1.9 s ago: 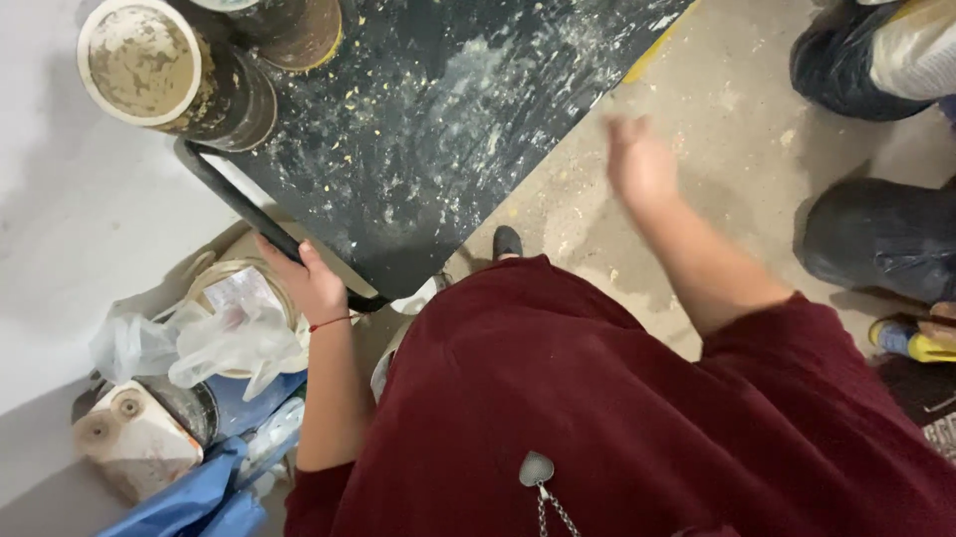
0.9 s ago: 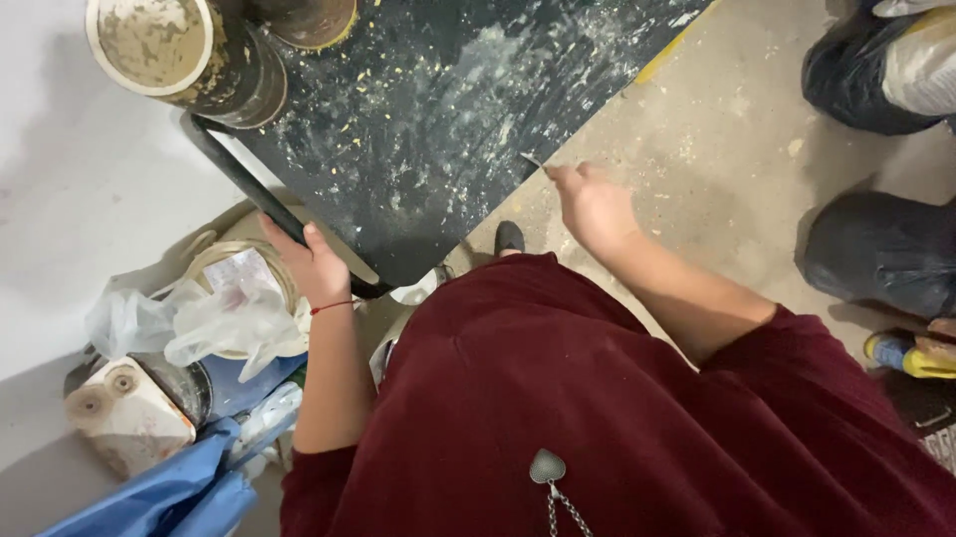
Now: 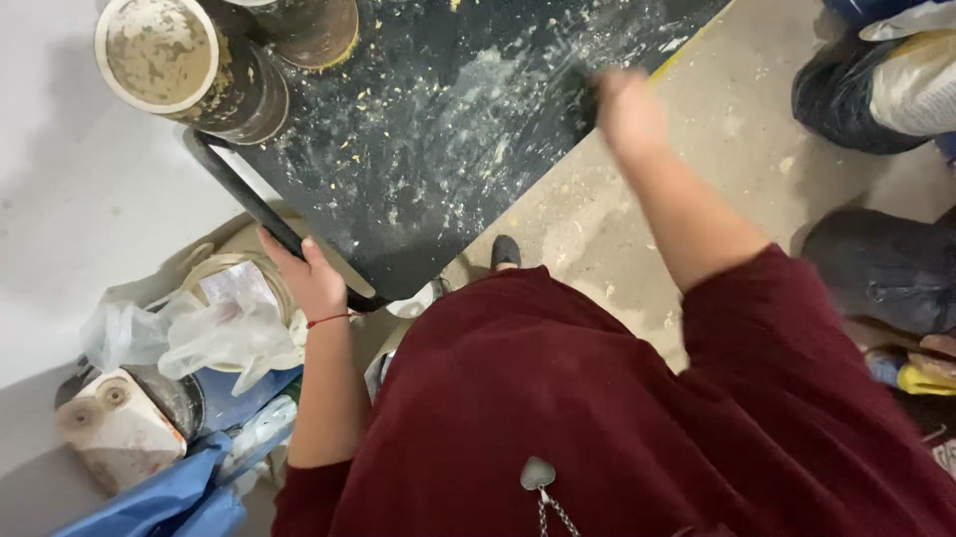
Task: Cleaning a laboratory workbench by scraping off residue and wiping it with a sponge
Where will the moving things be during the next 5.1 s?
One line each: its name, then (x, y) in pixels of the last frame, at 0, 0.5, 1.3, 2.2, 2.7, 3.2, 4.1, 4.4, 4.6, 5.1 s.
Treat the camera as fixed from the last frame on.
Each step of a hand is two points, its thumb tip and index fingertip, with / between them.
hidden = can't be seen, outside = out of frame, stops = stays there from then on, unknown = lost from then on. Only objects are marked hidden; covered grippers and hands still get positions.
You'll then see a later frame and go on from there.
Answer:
small metal scraping knife: (589, 75) (590, 37) hidden hidden (519, 106) (476, 107) (430, 99) (414, 97) (404, 95) (369, 112)
right hand: (617, 90)/(603, 89) (619, 53)/(603, 43) (592, 98)/(565, 91) (592, 119)/(585, 115) (550, 124)/(525, 107) (514, 130)/(488, 111) (479, 102)/(473, 94) (458, 145)/(439, 148) (431, 117)/(418, 103) (391, 118)/(384, 116)

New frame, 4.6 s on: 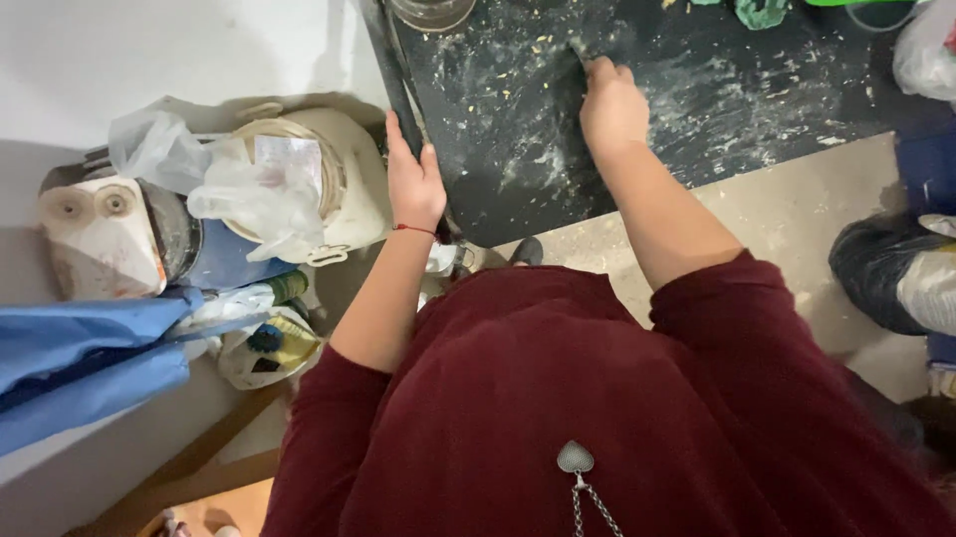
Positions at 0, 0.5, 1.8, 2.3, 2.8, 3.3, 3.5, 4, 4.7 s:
small metal scraping knife: (583, 58) (546, 56) hidden (498, 120) (514, 157) (527, 190) hidden hidden hidden
right hand: (594, 92)/(590, 72) (564, 73)/(555, 68) (529, 89)/(508, 77) (531, 140)/(506, 117) (580, 171)/(557, 151) (547, 208)/(535, 195) (560, 237)/(531, 204) (614, 190)/(585, 167) (625, 205)/(602, 184)

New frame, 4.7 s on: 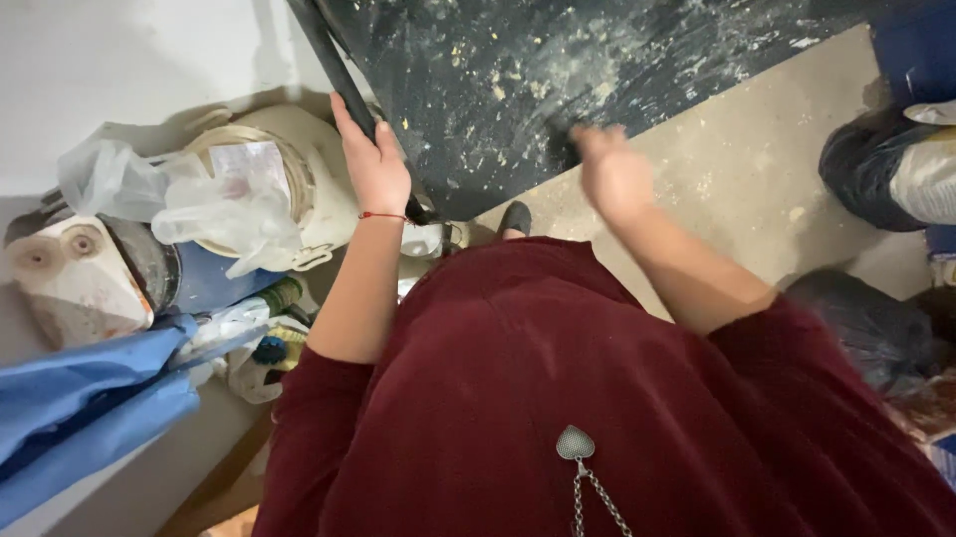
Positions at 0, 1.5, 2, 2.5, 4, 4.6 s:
small metal scraping knife: hidden (661, 142) (715, 107) (655, 38) outside (535, 156)
left hand: (376, 122)/(332, 96) (378, 124)/(332, 93) (386, 123)/(320, 94) (669, 46)/(657, 37) outside/(534, 26) (560, 172)/(522, 135)
right hand: (605, 147)/(577, 129) (664, 162)/(662, 152) (713, 142)/(721, 134) (675, 80)/(675, 65) (747, 25)/(751, 16) (578, 158)/(551, 145)

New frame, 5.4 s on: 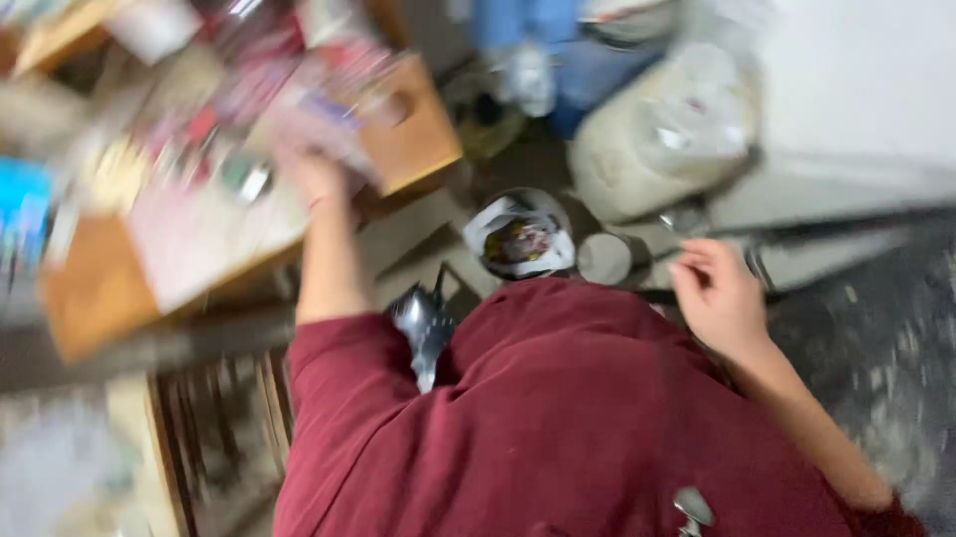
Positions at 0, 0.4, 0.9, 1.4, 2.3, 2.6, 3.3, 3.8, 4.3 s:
small metal scraping knife: (672, 254) (765, 344) hidden hidden hidden hidden hidden hidden hidden
left hand: (313, 146)/(300, 135) (480, 121)/(485, 104) (811, 259)/(852, 235) (840, 302)/(804, 283) (826, 316)/(837, 260) (819, 301)/(829, 251) (873, 269)/(888, 220) (858, 263)/(877, 217) (858, 263)/(878, 216)
right hand: (676, 267)/(689, 246) (772, 366)/(778, 367) (743, 502)/(726, 508) (819, 492)/(801, 488) outside outside outside outside outside

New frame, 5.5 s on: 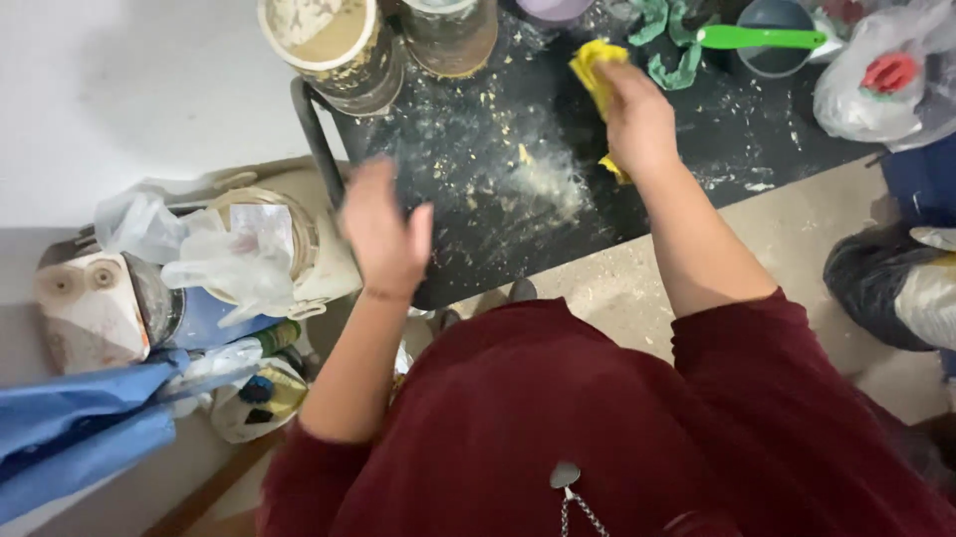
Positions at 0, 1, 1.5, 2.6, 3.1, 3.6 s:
yellow sponge cloth: (600, 78) (587, 28) outside (631, 112) (574, 104) (555, 84)
purple mixing bowl: (554, 6) (539, 56) (495, 149) (563, 10) (573, 10) (573, 10)
tall canister with blue-grey top: (448, 27) (448, 27) (448, 27) (448, 27) (456, 18) (435, 155)
left hand: (426, 194)/(393, 159) (510, 93)/(510, 84) (461, 195)/(464, 160) (550, 19)/(542, 24) (464, 26)/outside (444, 224)/(408, 210)
right hand: (612, 103)/(595, 65) (583, 54)/(580, 17) outside (637, 130)/(619, 111) (582, 124)/(560, 109) (561, 110)/(540, 84)

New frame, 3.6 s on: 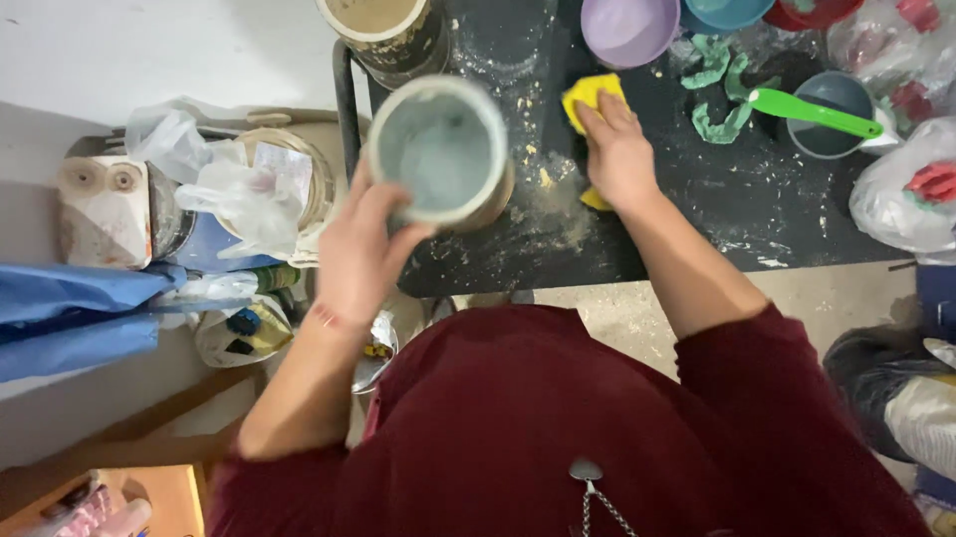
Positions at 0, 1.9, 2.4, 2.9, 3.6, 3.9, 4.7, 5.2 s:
yellow sponge cloth: (593, 110) (688, 178) (503, 170) (506, 145) (398, 81) (422, 209) (535, 174) (498, 180)
tall canister with blue-grey top: (444, 157) hidden (348, 138) (348, 138) (348, 138) (348, 138) hidden hidden
tall canister with beige top: (385, 27) (385, 27) hidden hidden (140, 202) (312, 129) hidden hidden
right hand: (593, 137)/(577, 106) (688, 203)/(689, 168) (523, 192)/(495, 171) (521, 169)/(493, 143) (415, 81)/(384, 72) (442, 195)/(415, 217) (542, 209)/(525, 172) (494, 163)/(487, 152)

